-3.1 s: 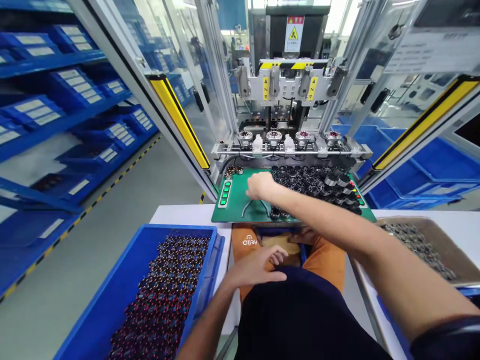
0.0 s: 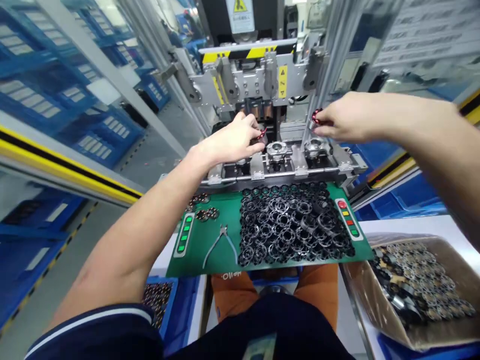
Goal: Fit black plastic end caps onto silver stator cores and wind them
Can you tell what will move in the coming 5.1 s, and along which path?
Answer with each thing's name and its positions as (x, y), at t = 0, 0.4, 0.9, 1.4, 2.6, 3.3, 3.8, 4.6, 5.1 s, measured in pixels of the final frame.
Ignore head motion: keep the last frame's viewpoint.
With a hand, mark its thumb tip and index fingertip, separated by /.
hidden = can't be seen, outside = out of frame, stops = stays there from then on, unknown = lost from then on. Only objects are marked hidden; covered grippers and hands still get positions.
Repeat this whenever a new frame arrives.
red wound stator: (262, 134) (195, 234) (196, 225) stops
red wound stator: (317, 117) (206, 237) (206, 230) (207, 224) stops
black-capped silver stator: hidden hidden hidden hidden (180, 266) (181, 262) (191, 266) (184, 150) (195, 152)
black-capped silver stator: hidden hidden hidden hidden (381, 255) (378, 249) (370, 255) (241, 139) (237, 146)
left hand: (262, 146)/(254, 149) (201, 239)/(195, 237) (201, 230)/(198, 219) (193, 252)/(191, 240) (187, 270)/(180, 256) (190, 266)/(182, 245) (197, 261)/(187, 243) (190, 156)/(179, 146) (195, 153)/(185, 158)
right hand: (306, 133)/(324, 132) (201, 250)/(204, 238) unknown

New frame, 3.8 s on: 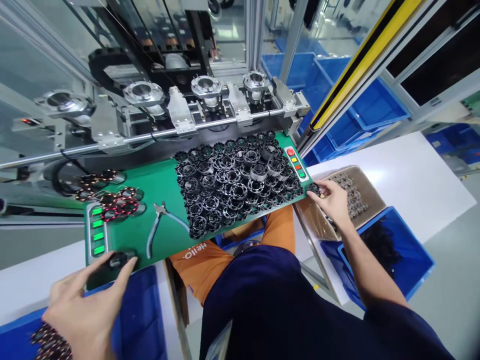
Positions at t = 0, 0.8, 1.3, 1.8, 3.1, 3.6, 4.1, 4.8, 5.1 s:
black-capped silver stator: (120, 262) outside (36, 86) (47, 90) (64, 98) stops
black-capped silver stator: (315, 190) (115, 43) (134, 79) hidden (145, 89) stops
black-capped silver stator: hidden hidden hidden hidden (177, 197) (110, 258) (89, 262) (74, 264) (122, 264)
black-capped silver stator: hidden hidden hidden hidden (202, 181) (207, 252) (316, 189) (325, 181) (316, 188)
left hand: (128, 253)/(99, 239) (9, 86)/outside (36, 86)/(13, 98) (32, 85)/(22, 97) (194, 192)/(187, 193) (132, 275)/(92, 222) unknown
right hand: (311, 189)/(316, 183) (146, 73)/(119, 45) (146, 95)/(139, 77) unknown

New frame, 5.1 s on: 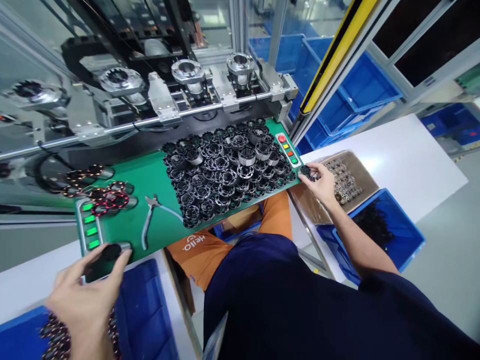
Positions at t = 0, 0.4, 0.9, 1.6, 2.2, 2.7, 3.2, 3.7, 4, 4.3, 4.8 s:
black-capped silver stator: (114, 255) (91, 264) (80, 89) (180, 57) (182, 59) (185, 63) stops
black-capped silver stator: (307, 172) (311, 171) (286, 51) (240, 49) (237, 50) (237, 58) stops
blue-handled cutting pliers: (155, 214) (155, 214) (155, 214) (155, 214) (155, 214) (155, 214) (155, 214) (155, 214) (157, 211) (129, 235) (121, 237)
left hand: (122, 252)/(98, 260) (120, 256)/(99, 265) (114, 108)/(60, 70) (185, 71)/(180, 54) (184, 74)/(179, 54) (139, 73)/(101, 28) (50, 96)/(43, 73) (86, 158)/(103, 162) (138, 233)/(142, 227) (103, 263)/(109, 256) (163, 269)/(169, 263)
right hand: (301, 174)/(306, 165) (301, 175)/(308, 167) (273, 77)/(279, 48) (233, 67)/(233, 52) (230, 69)/(232, 53) (242, 82)/(233, 52) (238, 78)/(228, 53) (234, 69)/(224, 40) (276, 90)/(283, 53) (294, 158)/(298, 145) (289, 168)/(292, 159)

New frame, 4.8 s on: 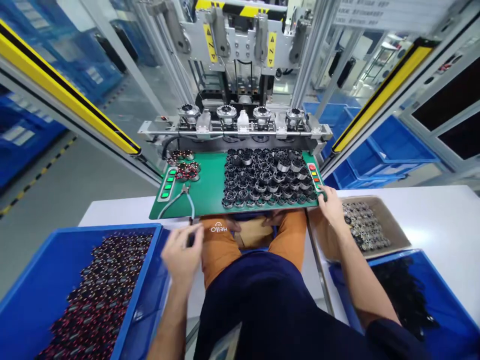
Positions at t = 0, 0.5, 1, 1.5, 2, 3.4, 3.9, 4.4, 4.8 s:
silver stator core: hidden hidden hidden hidden (384, 225) (373, 238) (372, 241) (374, 246) (376, 240)
silver stator core: hidden hidden hidden hidden (379, 231) (368, 247) (367, 246) (368, 249) hidden
handful of black plastic end caps: hidden hidden (383, 281) (385, 287) (401, 289) (400, 262) (396, 261) (390, 260) (402, 262)
left hand: (201, 226)/(203, 226) (256, 269)/(259, 271) (316, 259)/(309, 260) (370, 250)/(368, 244) (378, 231)/(380, 228) (389, 251)/(375, 244) (386, 240)/(374, 244) (386, 242)/(384, 247) (390, 245)/(376, 249)
right hand: (313, 192)/(318, 186) (374, 270)/(382, 270) (372, 275)/(381, 275) (375, 275)/(379, 276) (392, 274)/(393, 276) (391, 249)/(385, 255) (378, 250)/(382, 252) (369, 250)/(381, 248) (384, 254)/(391, 247)

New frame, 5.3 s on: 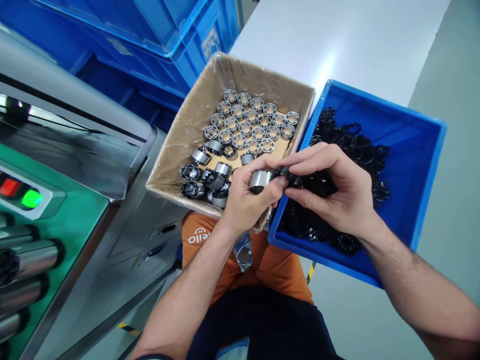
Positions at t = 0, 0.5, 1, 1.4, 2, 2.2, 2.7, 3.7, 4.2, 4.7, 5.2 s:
silver stator core: (260, 181) (272, 172) (279, 175) (269, 173) hidden hidden hidden hidden hidden hidden hidden
silver stator core: hidden hidden (271, 200) (271, 197) (271, 192) (262, 178) (268, 166) (277, 175) (268, 183) (267, 162) (273, 172)
handful of black plastic end caps: (313, 182) (314, 171) (312, 177) (312, 171) (308, 183) (324, 164) (320, 172) (314, 177) (311, 184) (304, 168) (296, 174)
left hand: (295, 182)/(286, 180) (279, 155)/(287, 164) (278, 165)/(291, 149) (291, 178)/(281, 151) (301, 201)/(280, 196) (283, 183)/(272, 180) (278, 155)/(263, 149) (269, 150)/(291, 161) (312, 184)/(295, 174) (268, 134)/(277, 148) (275, 152)/(284, 159)
right hand: (280, 198)/(289, 174) (293, 165)/(291, 152) (285, 166)/(292, 168) (283, 172)/(289, 156) (289, 195)/(298, 178) (292, 172)/(299, 160) (290, 189)/(295, 175) (282, 184)/(280, 155) (286, 192)/(298, 172) (282, 186)/(292, 156) (278, 189)/(276, 159)

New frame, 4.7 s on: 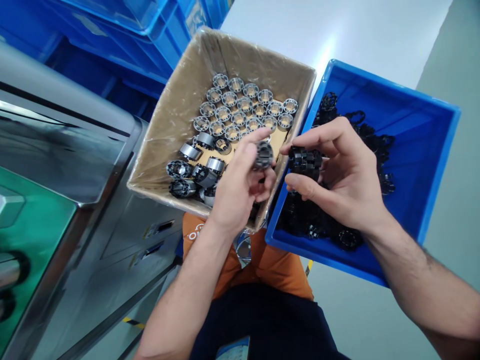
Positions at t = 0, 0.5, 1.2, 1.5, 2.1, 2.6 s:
silver stator core: (263, 156) (269, 167) (231, 159) (245, 187) hidden hidden
handful of black plastic end caps: (305, 162) (296, 169) (332, 134) (326, 132) (324, 126) (314, 154)
pair of silver stator cores: hidden hidden hidden hidden (265, 125) (256, 135)
left hand: (261, 121)/(273, 139) (270, 143)/(282, 152) (256, 157)/(249, 146) (246, 190)/(251, 183) (263, 138)/(268, 130) (258, 88)/(267, 125)
right hand: (279, 183)/(290, 148) (275, 187)/(272, 152) (301, 164)/(318, 105) (305, 152)/(319, 114) (315, 142)/(320, 107) (287, 184)/(303, 141)

